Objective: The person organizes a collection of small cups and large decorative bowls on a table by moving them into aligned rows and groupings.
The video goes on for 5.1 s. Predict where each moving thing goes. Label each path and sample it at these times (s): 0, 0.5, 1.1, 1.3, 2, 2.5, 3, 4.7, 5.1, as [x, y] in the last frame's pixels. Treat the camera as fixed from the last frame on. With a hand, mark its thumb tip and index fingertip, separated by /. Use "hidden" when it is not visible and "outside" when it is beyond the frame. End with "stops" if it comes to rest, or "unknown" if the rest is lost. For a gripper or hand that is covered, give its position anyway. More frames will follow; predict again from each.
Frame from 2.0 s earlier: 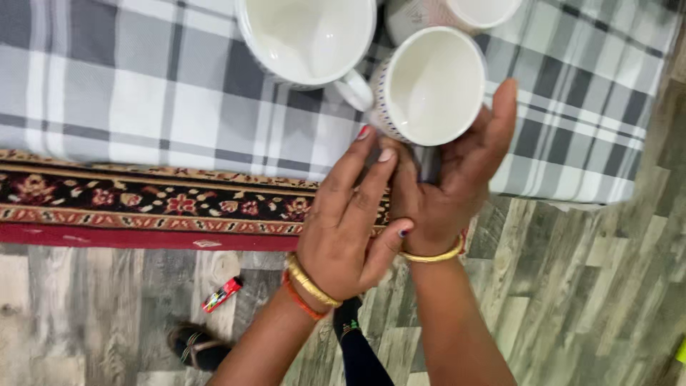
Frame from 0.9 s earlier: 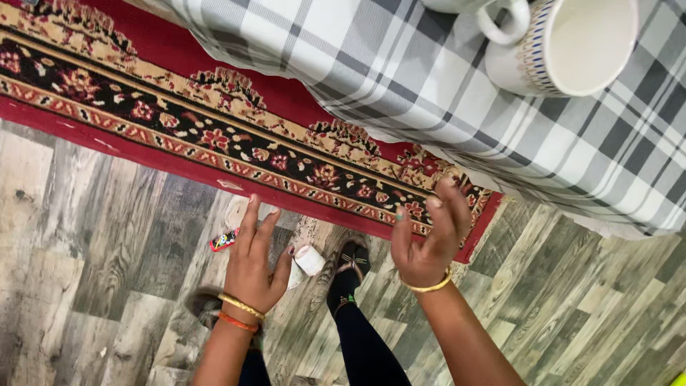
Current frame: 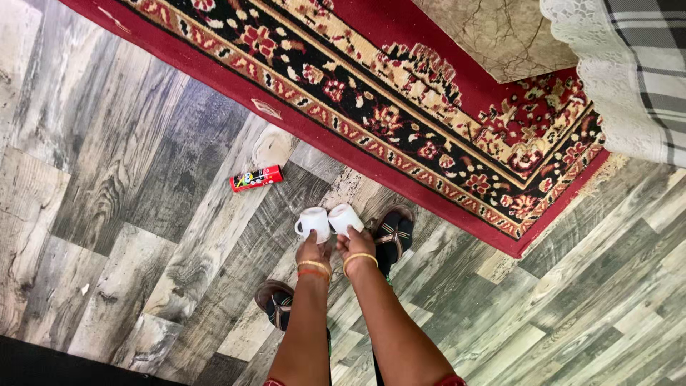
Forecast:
small white teacup: [314, 224] [323, 265] [515, 264] outside outside outside stops
small white teacup with faint print: [345, 220] [369, 255] [555, 261] outside outside hidden hidden [640, 138] [640, 138]
red cylindrical tube container: [256, 179] [256, 179] [256, 179] [256, 179] [256, 179] [256, 179] [256, 179] outside outside
left hand: [313, 230]/[316, 230] [326, 280]/[313, 272] [477, 306]/[508, 276] outside outside [420, 229]/[446, 204] [286, 227]/[268, 201] outside unknown
right hand: [349, 228]/[352, 226] [377, 282]/[379, 268] [551, 324]/[567, 316] outside outside [523, 217]/[545, 206] [313, 210]/[318, 186] outside unknown

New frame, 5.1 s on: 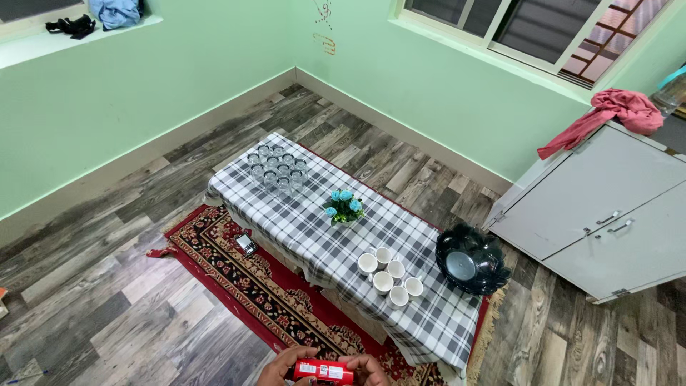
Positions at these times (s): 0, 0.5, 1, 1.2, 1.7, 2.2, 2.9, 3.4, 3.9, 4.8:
red cylindrical tube container: [324, 371] [317, 350] [298, 306] [308, 298] [356, 254] [406, 235] [409, 238] [408, 241] [413, 239] [415, 235]
left hand: [312, 374]/[315, 347] [310, 367]/[312, 333] [292, 325]/[304, 296] [302, 316]/[314, 287] [349, 270]/[353, 245] [351, 254]/[347, 234] [401, 240]/[404, 228] [400, 257]/[403, 247] [404, 260]/[403, 251] [409, 259]/[405, 245]
right hand: [350, 372]/[348, 357] [339, 362]/[344, 344] [304, 320]/[314, 302] [311, 312]/[321, 291] [357, 260]/[360, 239] [413, 244]/[417, 233] [413, 246]/[415, 236] [417, 251]/[410, 242] [418, 249]/[418, 232] [419, 238]/[416, 227]

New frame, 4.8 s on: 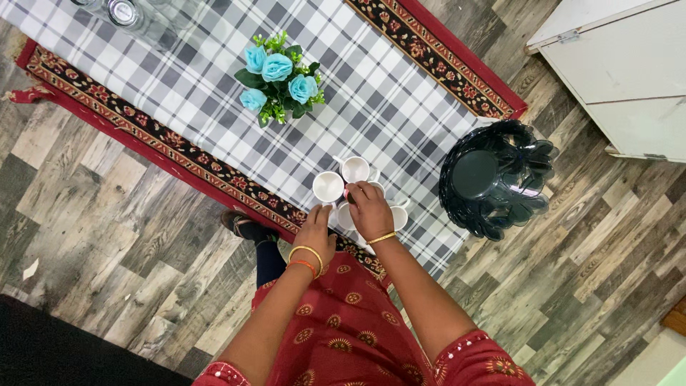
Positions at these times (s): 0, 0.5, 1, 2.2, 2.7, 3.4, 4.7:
large white mug with dark pattern: [328, 187] [324, 178] [326, 189] [346, 146] [344, 160] [340, 169] [343, 166]
small white cup: [355, 170] [355, 170] [353, 169] [376, 111] stops
white cup with pink pattern: [376, 190] [362, 182] hidden [392, 144] [392, 144] [393, 145] [395, 129]
white mug with dark dashed pattern: [346, 217] [346, 217] [346, 217] [363, 169] [364, 179] stops
red cylindrical tube container: [347, 194] [370, 135] stops
left hand: [332, 238]/[329, 207] [346, 209]/[338, 180] [344, 199]/[349, 179] [337, 167]/[339, 148] [338, 174]/[334, 168] [336, 183]/[331, 176] [336, 180]/[333, 174]
right hand: [352, 205]/[348, 186] [370, 183]/[363, 165] [367, 179]/[362, 173] [366, 186]/[370, 168] [362, 196]/[364, 188] [396, 148]/[408, 139] [392, 139]/[394, 129]

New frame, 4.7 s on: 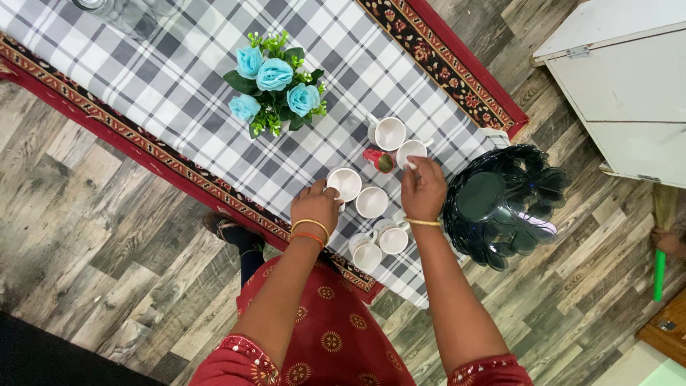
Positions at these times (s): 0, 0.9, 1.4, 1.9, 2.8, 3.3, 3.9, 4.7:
large white mug with dark pattern: [344, 184] [343, 184] [344, 183] [345, 182] [350, 183] [360, 188] [382, 197] [382, 197]
white mug with dark dashed pattern: [371, 202] [371, 202] [371, 202] [373, 199] [411, 185] stops
small white teacup: [366, 255] [366, 255] [366, 255] [366, 255] [366, 255] [366, 255] [366, 255] [317, 228]
small white teacup with faint print: [392, 238] [392, 238] [392, 238] [392, 238] [392, 238] [392, 238] [407, 234] [367, 239]
left hand: [339, 203]/[335, 196] [340, 203]/[336, 196] [341, 202]/[337, 196] [342, 200]/[337, 193] [342, 201]/[337, 194] [343, 213]/[345, 187] [367, 228]/[366, 195] [312, 234]/[303, 220]
right hand: [406, 165]/[410, 155] [419, 131]/[422, 123] [422, 152]/[424, 142] [380, 206]/[380, 197] [371, 207]/[373, 194] [360, 212]/[356, 198] [409, 221]/[406, 214] [364, 254]/[362, 245]

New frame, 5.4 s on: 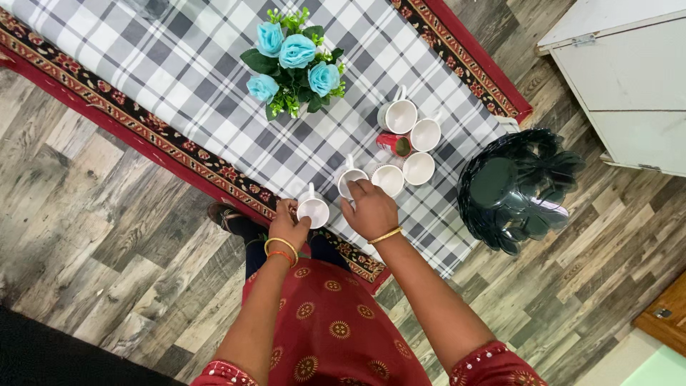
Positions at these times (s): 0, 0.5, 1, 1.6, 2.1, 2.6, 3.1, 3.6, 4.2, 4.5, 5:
large white mug with dark pattern: [387, 180] [387, 180] [387, 180] [387, 180] [387, 180] [387, 180] [387, 180] [387, 180] [362, 221] [357, 216] [334, 217]
small white teacup: [312, 212] [309, 213] [314, 209] [301, 170] [344, 129] [354, 141] [329, 183] stops
small white teacup with faint print: [353, 183] [350, 161] [356, 165] [347, 184] [347, 184] [347, 184] [347, 184] [321, 210] [314, 210] stops
left hand: [307, 218]/[294, 204] [303, 217]/[292, 201] [308, 216]/[296, 201] [299, 186]/[294, 182] [294, 225]/[292, 214] [245, 269]/[244, 259] [136, 315]/[131, 301] [97, 347]/[94, 330] [70, 361]/[70, 342] [68, 352]/[70, 331] [124, 365]/[131, 338]
right hand: [348, 201]/[348, 185] [362, 179]/[354, 174] [364, 182]/[361, 178] [318, 190]/[314, 184] [349, 148]/[347, 142] [347, 157]/[351, 159] [313, 234]/[314, 223] [311, 220]/[311, 209] [337, 227]/[348, 214] [337, 227]/[344, 215] [338, 235]/[347, 212]

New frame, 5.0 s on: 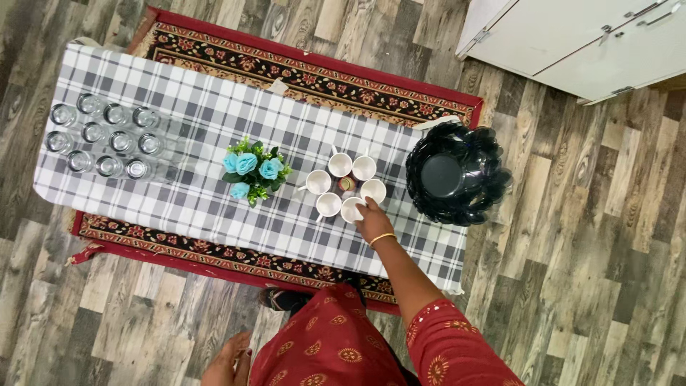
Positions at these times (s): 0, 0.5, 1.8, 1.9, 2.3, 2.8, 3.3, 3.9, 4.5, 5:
red cylindrical tube container: [346, 184] [351, 184] [347, 204] [347, 204] [347, 204] [330, 190] [267, 233] outside outside outside
left hand: [243, 354]/[242, 336] [284, 353]/[279, 331] [294, 317]/[289, 296] [297, 314]/[293, 292] [255, 297]/[255, 274] [166, 301]/[168, 277] [226, 272]/[225, 231] [261, 319]/[252, 279] [301, 350]/[275, 308] [309, 347]/[288, 298]
right hand: [357, 223]/[357, 204] [347, 201]/[340, 185] [400, 263]/[394, 255] [398, 263]/[392, 253] [347, 237]/[343, 221] [341, 209]/[339, 191] [327, 231]/[331, 224] [288, 288]/[283, 266] [345, 298]/[338, 259] [374, 301]/[365, 271]

